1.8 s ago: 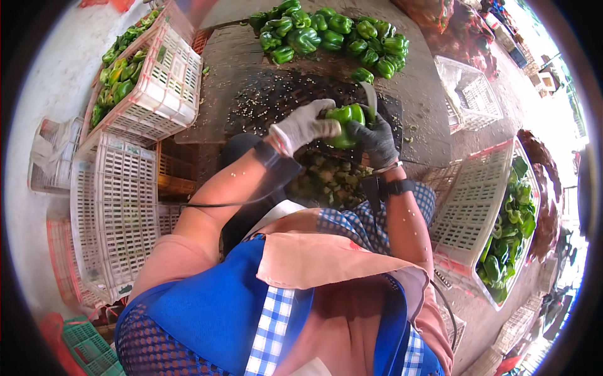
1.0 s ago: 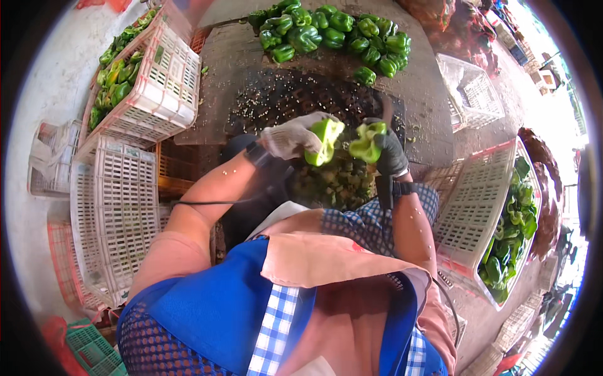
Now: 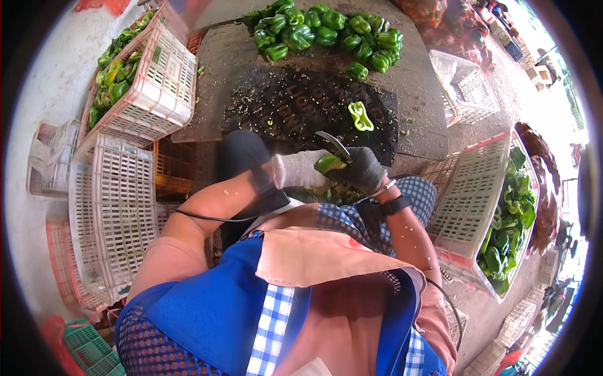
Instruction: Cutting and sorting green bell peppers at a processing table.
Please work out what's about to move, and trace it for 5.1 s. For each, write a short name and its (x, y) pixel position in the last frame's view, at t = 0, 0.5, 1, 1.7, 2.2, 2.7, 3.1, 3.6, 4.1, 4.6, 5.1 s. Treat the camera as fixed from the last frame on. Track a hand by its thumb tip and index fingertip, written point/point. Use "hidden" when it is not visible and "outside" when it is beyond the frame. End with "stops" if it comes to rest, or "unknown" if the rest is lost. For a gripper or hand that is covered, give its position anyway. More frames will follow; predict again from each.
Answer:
curved knife: (334, 145) (370, 114) hidden hidden (349, 136) (376, 110) (366, 115) (354, 120) (344, 120) (347, 130) (349, 141)
green bell pepper: (329, 164) (297, 122) (415, 124) hidden hidden hidden hidden hidden hidden hidden hidden
large green bell pepper: (298, 37) (298, 37) (298, 37) (298, 37) (306, 40) (332, 75) (335, 119) (337, 123) (334, 122) (332, 118) (331, 116)
small green bell pepper half: (360, 116) (351, 120) (435, 130) hidden hidden hidden hidden hidden hidden hidden hidden
left hand: (334, 184)/(339, 165) (296, 119)/(302, 115) (422, 126)/(425, 113) (330, 68)/(314, 54) (314, 47)/(298, 30) (332, 79)/(325, 65) (332, 145)/(323, 100) (330, 139)/(325, 104) (326, 140)/(320, 105) (333, 136)/(320, 106) (330, 131)/(316, 109)
right hand: (332, 172)/(333, 157) (357, 136)/(362, 128) (421, 134)/(424, 126) (387, 154)/(392, 147) (346, 156)/(347, 147) (355, 127)/(365, 109) (354, 109)/(345, 103) (349, 142)/(356, 136) (339, 148)/(341, 149) (328, 145)/(330, 143) (331, 142)/(335, 140)

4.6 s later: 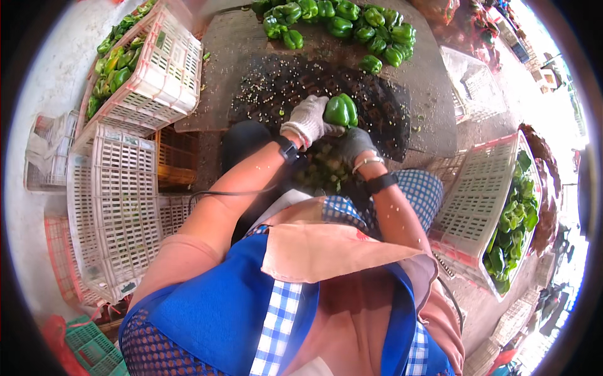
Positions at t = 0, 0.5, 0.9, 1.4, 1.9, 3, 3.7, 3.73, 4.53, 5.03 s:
curved knife: (354, 124) (357, 134) (359, 143) (359, 98) (357, 95) (375, 97) (336, 135) (336, 135) (330, 132) (333, 123)
large green bell pepper: (340, 111) (339, 109) (346, 118) (341, 115) (338, 112) (350, 110) (317, 114) stops
left hand: (341, 129)/(327, 98) (338, 125)/(324, 101) (343, 133)/(336, 112) (335, 135)/(336, 98) (340, 127)/(331, 98) (344, 142)/(337, 82) (321, 110)/(304, 100) (319, 110)/(302, 100) (306, 104)/(304, 105) (303, 108)/(298, 104)
right hand: (334, 138)/(336, 136) (337, 135)/(341, 133) (353, 166)/(358, 164) (343, 103)/(348, 104) (341, 105)/(342, 105) (359, 105)/(352, 104) (338, 152)/(338, 146) (338, 152)/(338, 146) (330, 146)/(331, 148) (325, 140)/(323, 139)

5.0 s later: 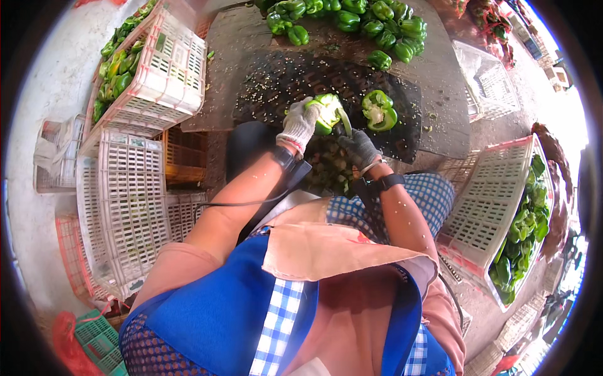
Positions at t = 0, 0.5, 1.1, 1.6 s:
curved knife: (345, 122) (351, 123) (357, 105) (371, 113)
large green bell pepper: (325, 113) (324, 111) (339, 122) (337, 122)
left hand: (314, 106)/(310, 101) (314, 103)/(312, 98) (339, 142)/(327, 101) (328, 133)/(329, 101)
right hand: (336, 139)/(334, 138) (344, 138)/(342, 141) (357, 117)/(340, 116) (357, 142)/(351, 128)

